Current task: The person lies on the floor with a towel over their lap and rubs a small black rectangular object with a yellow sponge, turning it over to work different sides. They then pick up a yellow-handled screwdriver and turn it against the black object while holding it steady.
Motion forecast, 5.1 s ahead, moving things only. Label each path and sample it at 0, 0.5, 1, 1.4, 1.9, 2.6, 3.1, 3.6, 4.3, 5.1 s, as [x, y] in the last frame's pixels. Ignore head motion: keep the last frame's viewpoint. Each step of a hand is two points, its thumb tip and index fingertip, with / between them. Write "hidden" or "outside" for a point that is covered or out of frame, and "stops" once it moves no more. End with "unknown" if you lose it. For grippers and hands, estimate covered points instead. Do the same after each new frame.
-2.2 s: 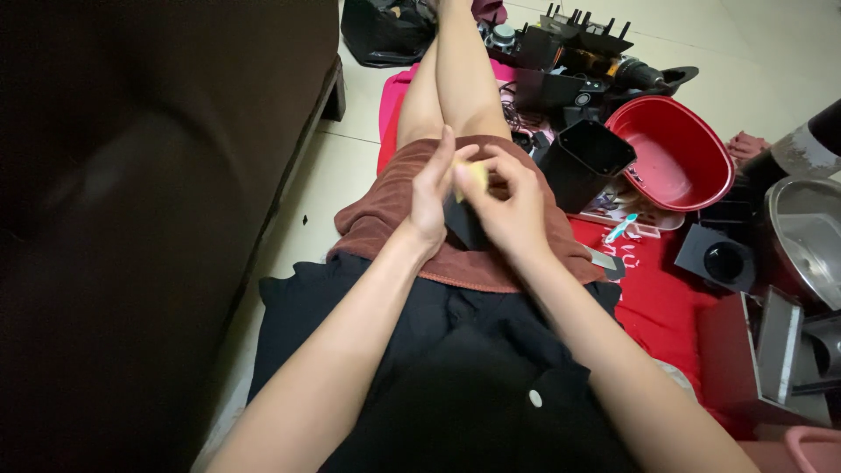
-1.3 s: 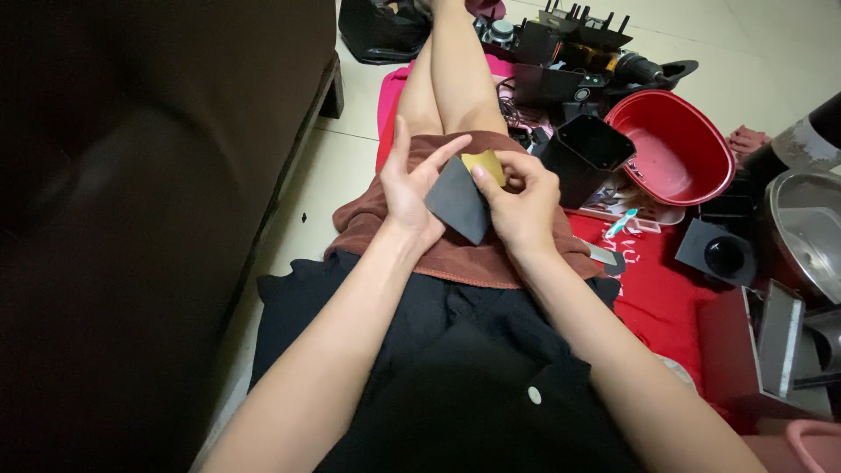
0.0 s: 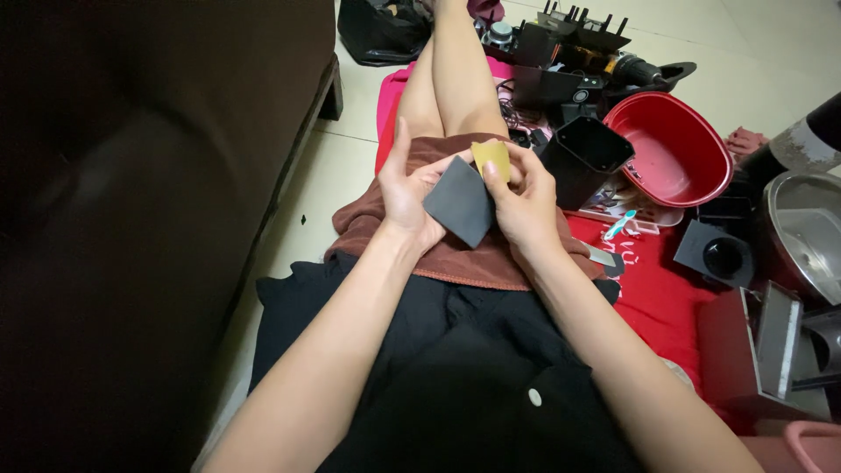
flat dark grey plastic plate: [460, 202] [451, 195] [430, 179] [431, 176] [437, 182] [438, 182] [441, 185] [445, 185] [450, 181] [440, 185]
small yellow sanding piece: [491, 160] [475, 167] [447, 199] [460, 186] [461, 188] [441, 203] [458, 189] [437, 190] [433, 196] [465, 180]
left hand: [392, 113]/[486, 143] [381, 124]/[464, 133] [350, 133]/[428, 130] [346, 134]/[425, 127] [357, 132]/[427, 139] [365, 133]/[425, 142] [366, 131]/[426, 140] [377, 128]/[440, 138] [399, 123]/[468, 136] [386, 122]/[451, 145]
right hand: [488, 161]/[500, 144] [472, 170]/[481, 167] [442, 200]/[459, 207] [456, 185]/[478, 178] [456, 183]/[465, 168] [445, 206]/[468, 176] [458, 189]/[472, 181] [450, 189]/[483, 189] [433, 201]/[476, 185] [457, 179]/[470, 182]

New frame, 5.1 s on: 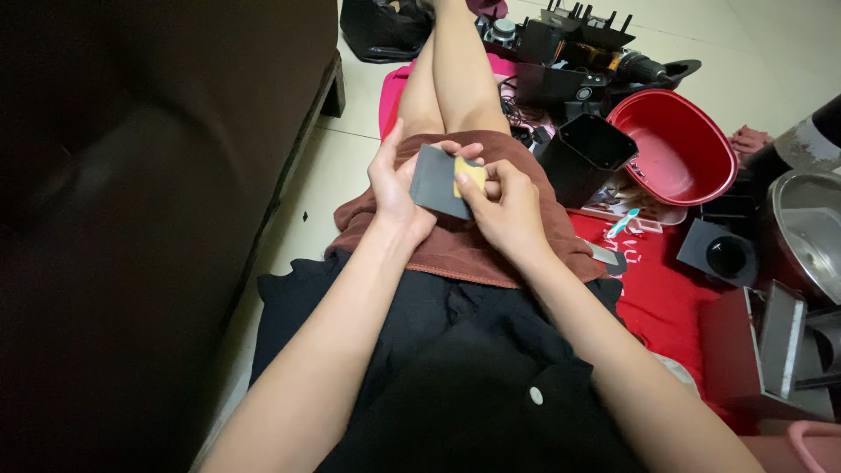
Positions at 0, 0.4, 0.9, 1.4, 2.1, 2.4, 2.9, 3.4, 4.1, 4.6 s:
flat dark grey plastic plate: [444, 183] [446, 177] [447, 180] [439, 174] [437, 171] [443, 178] [458, 171] [442, 174] [452, 190] [466, 198]
small yellow sanding piece: [469, 177] [448, 200] [429, 193] [459, 198] [468, 192] [484, 179] [498, 169] [481, 178] [456, 195] [463, 194]
left hand: [390, 119]/[456, 142] [390, 119]/[452, 141] [406, 127]/[449, 148] [372, 120]/[427, 141] [369, 122]/[429, 136] [375, 119]/[441, 133] [402, 107]/[487, 128] [418, 117]/[475, 135] [448, 133]/[466, 161] [457, 118]/[480, 159]
right hand: [461, 177]/[474, 179] [443, 206]/[469, 176] [426, 201]/[470, 185] [450, 196]/[462, 162] [458, 190]/[466, 158] [478, 175]/[484, 145] [494, 164]/[493, 149] [475, 174]/[484, 157] [453, 197]/[466, 189] [452, 200]/[483, 156]

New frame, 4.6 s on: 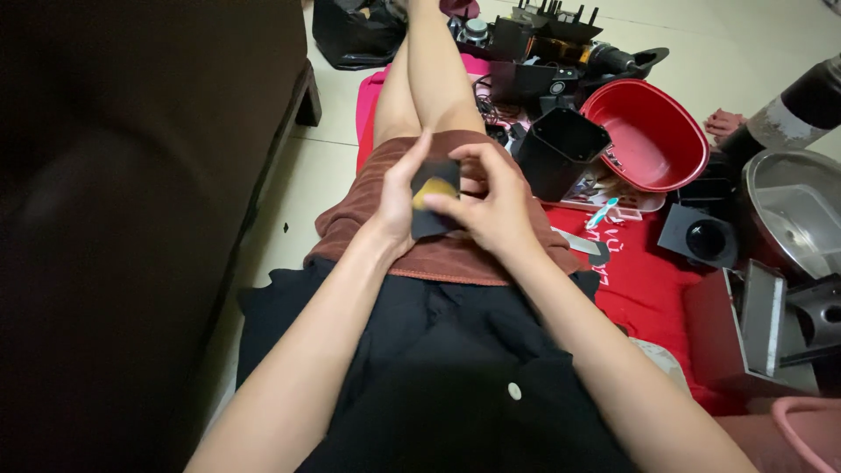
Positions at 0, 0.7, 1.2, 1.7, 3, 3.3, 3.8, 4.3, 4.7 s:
flat dark grey plastic plate: [435, 197] [441, 207] [437, 193] [452, 194] [452, 195] [455, 194] [427, 164] [467, 212] [646, 240]
small yellow sanding piece: [435, 193] [438, 161] [449, 178] [463, 170] [465, 175] [469, 174] [478, 177] [449, 198] [427, 214]
left hand: [419, 119]/[446, 158] [465, 154]/[472, 187] [494, 204]/[484, 192] [506, 206]/[488, 191] [503, 199]/[483, 201] [507, 200]/[485, 204] [452, 165]/[453, 166] [462, 127]/[504, 167] [527, 171]/[516, 193]
right hand: [425, 200]/[452, 154] [446, 171]/[447, 163] [442, 174]/[459, 163] [462, 151]/[467, 152] [463, 151]/[470, 159] [466, 148]/[473, 156] [489, 154]/[492, 165] [475, 167]/[477, 169] [682, 226]/[687, 228]

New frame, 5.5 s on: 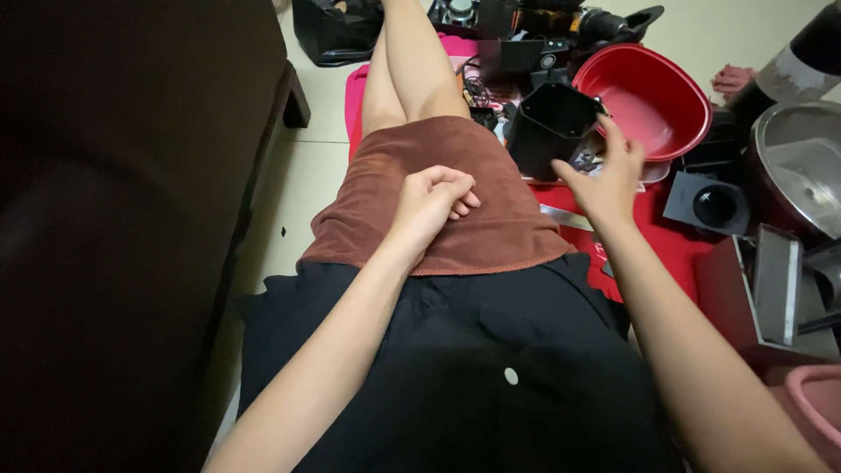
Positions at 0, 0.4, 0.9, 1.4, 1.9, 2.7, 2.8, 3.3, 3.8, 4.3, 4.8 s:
black speaker housing: [552, 130] [553, 124] [429, 82] [399, 131] [407, 132] [634, 244] [621, 257] [615, 251] stops
yellow and red screwdriver: hidden hidden hidden hidden hidden [840, 196] [799, 207] [681, 267] [670, 277] stops
left hand: [467, 180]/[471, 182] [455, 178]/[459, 182] [371, 127]/[369, 118] [392, 148]/[354, 112] [374, 164]/[348, 87] [586, 213]/[605, 190] [571, 234]/[598, 211] [575, 229]/[575, 211] stops
right hand: [557, 165]/[597, 117] [551, 162]/[566, 149] [462, 140]/[477, 132] [453, 168]/[456, 150] [537, 230]/[540, 229] outside outside [709, 257]/[727, 247] [695, 268]/[710, 264] [687, 269]/[707, 266] [687, 268]/[706, 265]

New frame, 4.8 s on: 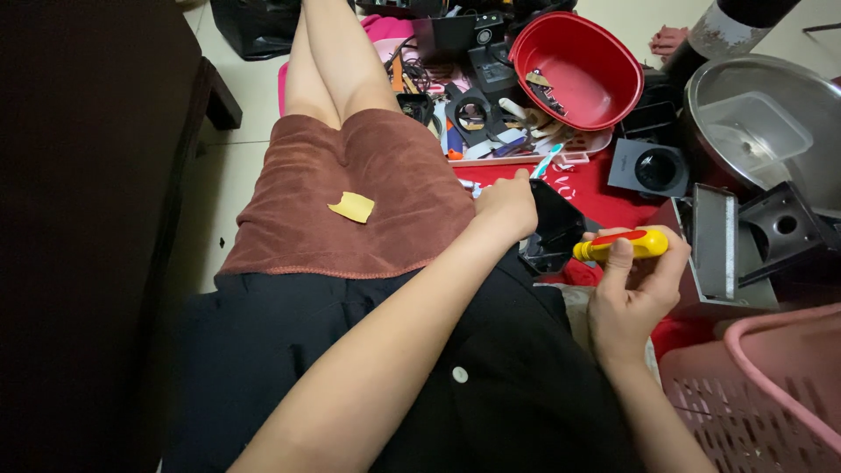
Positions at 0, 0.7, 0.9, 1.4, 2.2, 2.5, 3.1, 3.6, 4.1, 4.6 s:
right hand: [621, 237]/[639, 231] [625, 238]/[643, 232] [623, 238]/[641, 232] [620, 237]/[640, 230] [623, 233]/[641, 225] [629, 233]/[639, 220] [630, 233]/[642, 218] [637, 230]/[649, 216] [637, 229]/[647, 218] [632, 221]/[638, 210]

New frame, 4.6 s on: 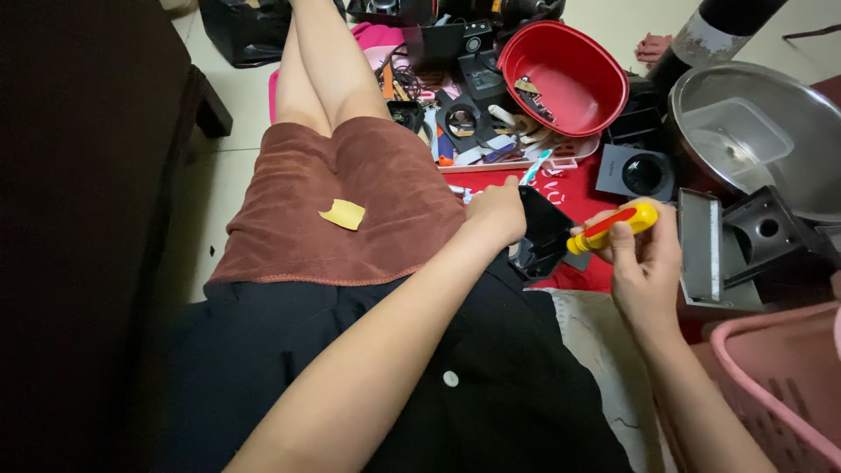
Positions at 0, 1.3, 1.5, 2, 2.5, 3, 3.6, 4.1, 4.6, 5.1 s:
black speaker housing: [540, 234] [537, 231] [536, 228] [542, 235] [537, 236] [535, 232] [538, 238] [532, 243] stops
yellow and red screwdriver: [594, 234] [570, 234] [583, 227] [588, 193] [593, 184] [578, 196] [580, 194] [577, 201] stops
left hand: [510, 214]/[511, 193] [510, 207]/[507, 189] [528, 213]/[520, 176] [585, 225]/[592, 190] [580, 223]/[582, 197] [570, 233]/[569, 203] [576, 242]/[555, 206] [567, 245]/[558, 208] [568, 244]/[559, 215] [566, 245]/[558, 226]
right hand: [618, 222]/[624, 210] [577, 222]/[586, 203] [589, 212]/[594, 201] [581, 191]/[583, 173] [570, 198]/[616, 202] [589, 210]/[581, 187] [559, 203]/[609, 202] [568, 224]/[564, 200] [587, 227]/[583, 207] [559, 207]/[596, 197]

